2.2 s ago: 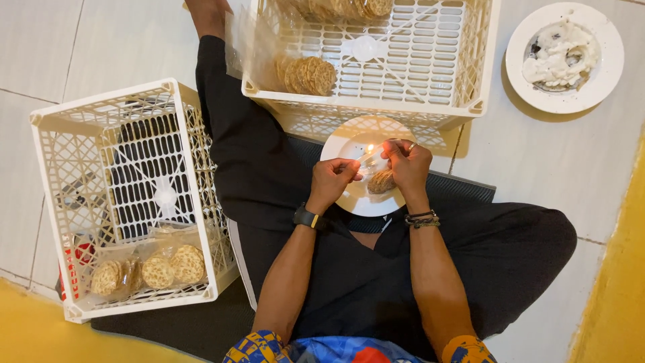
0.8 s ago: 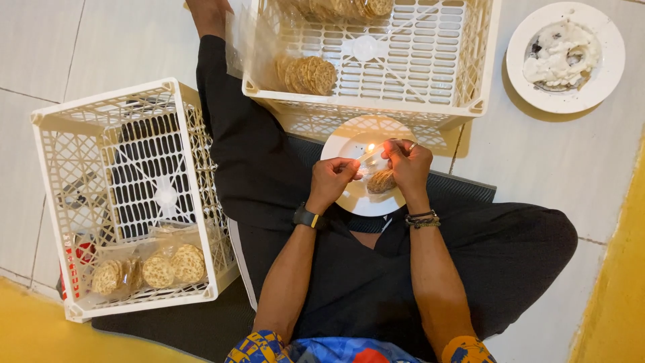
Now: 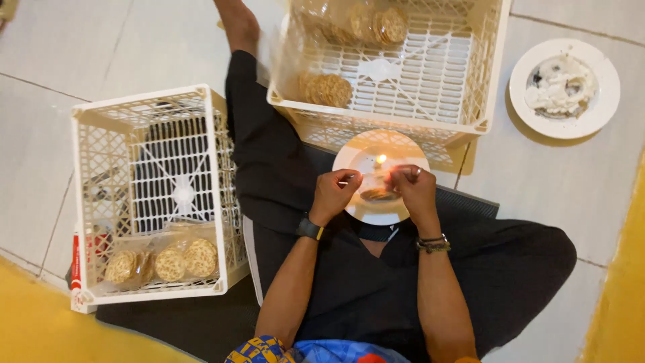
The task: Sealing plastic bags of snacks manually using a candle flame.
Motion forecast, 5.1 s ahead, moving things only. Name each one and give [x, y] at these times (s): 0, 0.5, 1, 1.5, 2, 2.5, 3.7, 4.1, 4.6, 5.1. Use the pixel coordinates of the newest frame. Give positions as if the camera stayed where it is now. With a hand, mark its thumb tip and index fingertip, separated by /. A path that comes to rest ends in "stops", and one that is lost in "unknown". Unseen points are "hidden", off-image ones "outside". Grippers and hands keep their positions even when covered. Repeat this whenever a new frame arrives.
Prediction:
clear plastic bag of round crackers: [378, 194] [366, 207] [346, 206] [328, 214] [307, 227] [308, 228] [278, 246] [281, 241] stops
left hand: [359, 178]/[360, 176] [354, 191]/[355, 191] [334, 196]/[332, 190] [315, 204]/[315, 202] [301, 218]/[298, 212] [302, 218]/[301, 214] [273, 226]/[272, 222] [274, 224]/[275, 219] [273, 228]/[275, 222] [278, 230]/[278, 223]
right hand: [390, 171]/[388, 176] [377, 195]/[381, 190] [352, 193]/[358, 185] [335, 203]/[339, 193] [310, 210]/[312, 205] [311, 214]/[312, 206] [276, 225]/[279, 211] [282, 215]/[285, 210] [279, 218]/[282, 211] [279, 225]/[281, 199]

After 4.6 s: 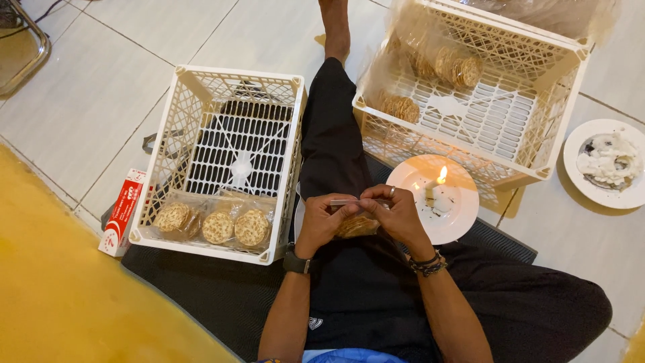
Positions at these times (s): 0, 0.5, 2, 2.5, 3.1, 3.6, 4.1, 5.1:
clear plastic bag of round crackers: [357, 223] [357, 223] [364, 219] [366, 219] [369, 217] [369, 214] [367, 226] [388, 236]
left hand: [357, 207]/[356, 204] [359, 210]/[357, 207] [367, 210]/[361, 194] [365, 205]/[363, 199] [366, 202]/[362, 198] [366, 206]/[359, 187] [364, 204]/[360, 197] [390, 210]/[379, 210]
right hand: [360, 201]/[362, 197] [361, 206]/[366, 185] [367, 203]/[368, 198] [371, 201]/[371, 199] [380, 198]/[377, 198] [386, 193]/[383, 193] [372, 198]/[369, 196] [405, 204]/[397, 206]

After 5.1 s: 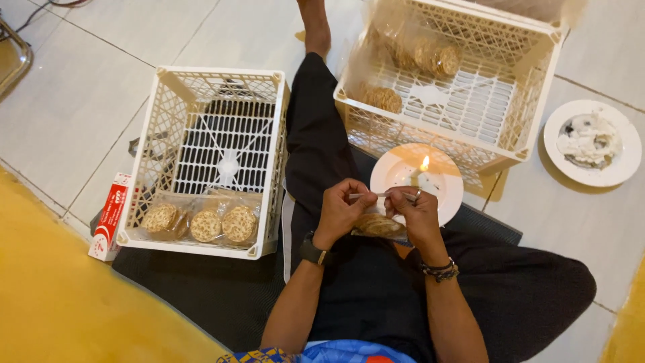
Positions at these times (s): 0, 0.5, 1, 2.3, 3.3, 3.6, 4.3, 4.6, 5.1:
clear plastic bag of round crackers: [378, 222] [406, 219] [418, 218] [418, 215] [412, 217] stops
left hand: [378, 196]/[368, 196] [415, 200]/[403, 194] [427, 200]/[418, 187] [421, 196]/[413, 196] [419, 197]/[412, 193] [419, 192]/[413, 189] [422, 194]/[419, 189] [417, 189]/[413, 189] [419, 194]/[414, 193]
right hand: [393, 189]/[386, 193] [420, 192]/[412, 195] [432, 193]/[423, 196] [421, 205]/[426, 202] [422, 204]/[424, 202] [423, 204]/[427, 202] [424, 201]/[429, 198] [424, 200]/[429, 198] [420, 202]/[424, 200]

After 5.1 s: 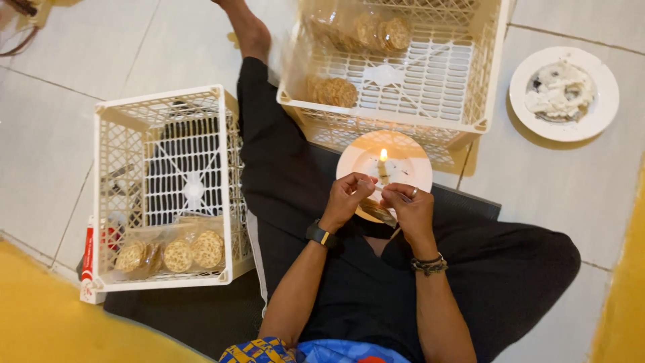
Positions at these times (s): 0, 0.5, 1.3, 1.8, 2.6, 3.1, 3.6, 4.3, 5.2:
left hand: [377, 185]/[373, 184] [367, 187]/[365, 186] [377, 201]/[375, 190] [369, 191]/[367, 188] [369, 183]/[368, 183] [385, 190]/[383, 184] [376, 184]/[374, 184] [377, 177]/[376, 180] [370, 167]/[372, 170]
right hand: [382, 192]/[387, 189] [380, 195]/[385, 192] [382, 198]/[387, 193] [380, 198]/[384, 192] [385, 197]/[389, 193] [386, 193]/[390, 191] [390, 194]/[394, 191] [388, 185]/[391, 184] [393, 182]/[394, 180]

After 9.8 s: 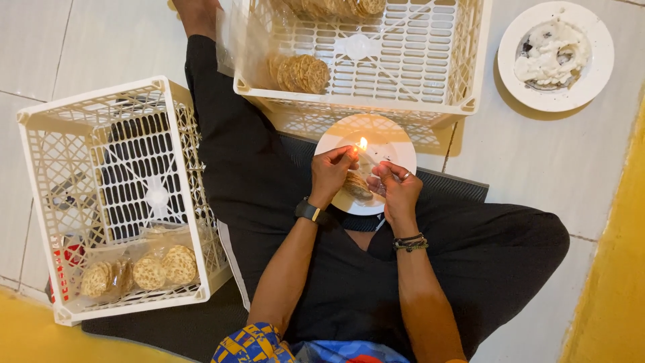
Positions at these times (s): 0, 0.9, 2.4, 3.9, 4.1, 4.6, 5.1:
left hand: [357, 151]/[354, 149] [359, 152]/[357, 150] [358, 153]/[357, 151] [347, 147]/[347, 146] stops
right hand: [384, 164]/[385, 163] [385, 165]/[387, 164] [385, 164]/[386, 163] [379, 155]/[384, 155] stops

